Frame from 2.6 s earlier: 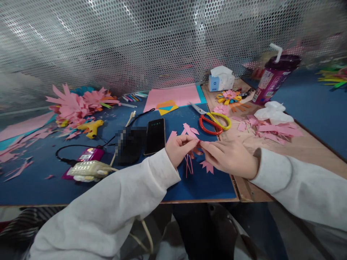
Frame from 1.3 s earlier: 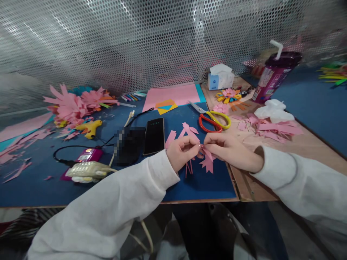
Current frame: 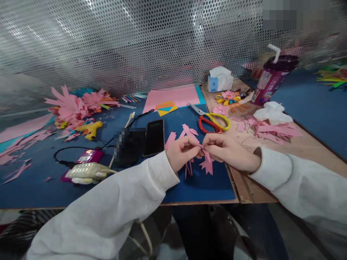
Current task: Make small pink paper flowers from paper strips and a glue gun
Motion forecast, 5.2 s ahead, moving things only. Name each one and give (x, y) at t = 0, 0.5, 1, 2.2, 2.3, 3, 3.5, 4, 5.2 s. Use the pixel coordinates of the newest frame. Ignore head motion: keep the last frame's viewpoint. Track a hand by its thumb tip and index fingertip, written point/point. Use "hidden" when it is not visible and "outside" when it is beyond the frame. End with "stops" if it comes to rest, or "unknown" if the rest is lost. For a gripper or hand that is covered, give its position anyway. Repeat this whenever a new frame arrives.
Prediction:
folded pink paper petal: (204, 151) (204, 150) (203, 149) (204, 150) (204, 150) (201, 144) (200, 142) (199, 142) (198, 140)
left hand: (204, 148)/(199, 149) (203, 145)/(200, 147) (203, 145)/(199, 148) (204, 145)/(198, 148) (204, 144)/(198, 147) (202, 142)/(198, 142) (201, 141)/(199, 141) (201, 140)/(197, 141) (199, 141)/(195, 141)
right hand: (204, 150)/(206, 152) (203, 148)/(205, 150) (201, 147)/(205, 150) (202, 148)/(207, 151) (203, 147)/(208, 150) (201, 142)/(207, 148) (201, 141)/(205, 145) (205, 141)/(203, 137) (203, 144)/(197, 140)

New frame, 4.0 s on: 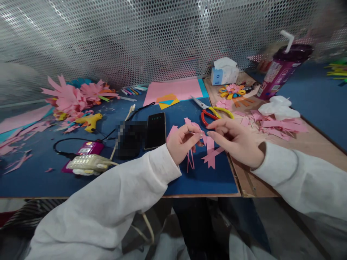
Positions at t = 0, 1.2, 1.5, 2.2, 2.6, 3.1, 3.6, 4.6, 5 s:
right hand: (209, 134)/(206, 130) (206, 137)/(199, 134) (206, 136)/(199, 134) (205, 137)/(198, 136) (206, 135)/(201, 135) (207, 137)/(203, 135) (208, 140)/(206, 139) (208, 140)/(208, 141) (209, 140)/(209, 141)

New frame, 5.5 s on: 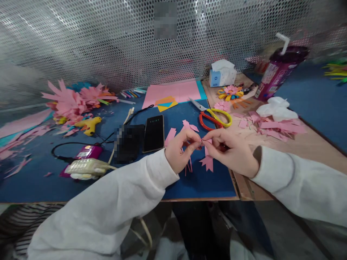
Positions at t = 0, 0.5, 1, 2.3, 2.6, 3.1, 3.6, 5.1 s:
folded pink paper petal: (204, 142) (205, 141) (205, 141) (205, 142) (205, 142) (205, 141) (204, 142) (204, 149)
left hand: (201, 142)/(199, 144) (199, 142)/(199, 143) (198, 142)/(199, 143) (199, 142)/(199, 143) (199, 142)/(200, 143) (199, 142)/(199, 142) (199, 142)/(199, 143) (206, 148)/(202, 147)
right hand: (206, 144)/(204, 141) (205, 144)/(204, 142) (205, 143)/(205, 144) (205, 143)/(204, 143) (205, 143)/(205, 143) (205, 143)/(204, 142) (205, 143)/(205, 144) (206, 139)/(213, 149)

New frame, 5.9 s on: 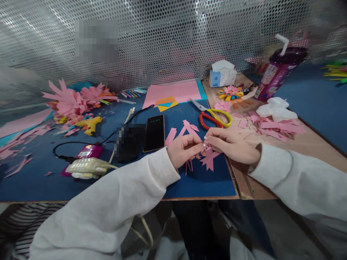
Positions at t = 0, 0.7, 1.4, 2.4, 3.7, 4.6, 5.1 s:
folded pink paper petal: (205, 144) (206, 141) (206, 142) (207, 143) (203, 148) (204, 149) (203, 126)
left hand: (210, 144)/(202, 148) (212, 145)/(202, 150) (210, 148)/(200, 153) (211, 149)/(204, 157) (205, 141)/(200, 147) (205, 142)/(199, 149) (185, 122)/(187, 130)
right hand: (205, 137)/(212, 147) (206, 139)/(215, 147) (208, 134)/(212, 146) (209, 141)/(214, 150) (206, 143)/(211, 151) (205, 142)/(209, 150) (205, 120)/(206, 128)

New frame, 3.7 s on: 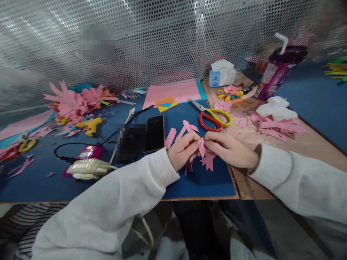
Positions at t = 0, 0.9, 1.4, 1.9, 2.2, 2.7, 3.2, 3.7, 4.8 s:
folded pink paper petal: (202, 148) (203, 149) (203, 127) (200, 129) (200, 133) stops
left hand: (204, 141)/(199, 147) (205, 142)/(199, 149) (185, 122)/(187, 131) (177, 117)/(179, 126) (176, 117)/(179, 125) (164, 109)/(167, 118) (189, 135)/(191, 131) (189, 138)/(190, 136) (197, 153)/(204, 153)
right hand: (205, 143)/(210, 151) (205, 142)/(208, 150) (205, 120)/(206, 128) (201, 123)/(202, 129) (202, 124)/(202, 130) (202, 125)/(205, 128) (206, 122)/(195, 126) (201, 118)/(187, 118) (222, 153)/(227, 146)

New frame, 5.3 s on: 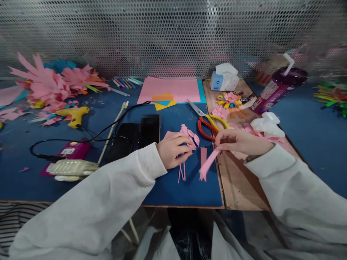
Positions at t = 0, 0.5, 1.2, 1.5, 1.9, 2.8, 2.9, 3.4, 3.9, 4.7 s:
small pink paper flower: (220, 113) (220, 113) (220, 113) (219, 112) (225, 103) (185, 135) (183, 131) (185, 137) (190, 144) (191, 146)
left hand: (189, 155)/(191, 154) (189, 152)/(191, 151) (189, 150)/(194, 147) (188, 147)/(192, 145) (182, 135)/(187, 131) (179, 131)/(178, 130) (179, 128)/(176, 127) (180, 134)/(179, 134) (187, 142)/(184, 141) (188, 147)/(189, 143)
right hand: (216, 149)/(218, 148) (206, 146)/(205, 147) (223, 109)/(222, 110) (219, 112)/(220, 112) (226, 101)/(230, 98) (197, 139)/(193, 133) (196, 140)/(193, 135) (198, 136)/(198, 137) (199, 129)/(199, 130) (197, 132)/(198, 132)

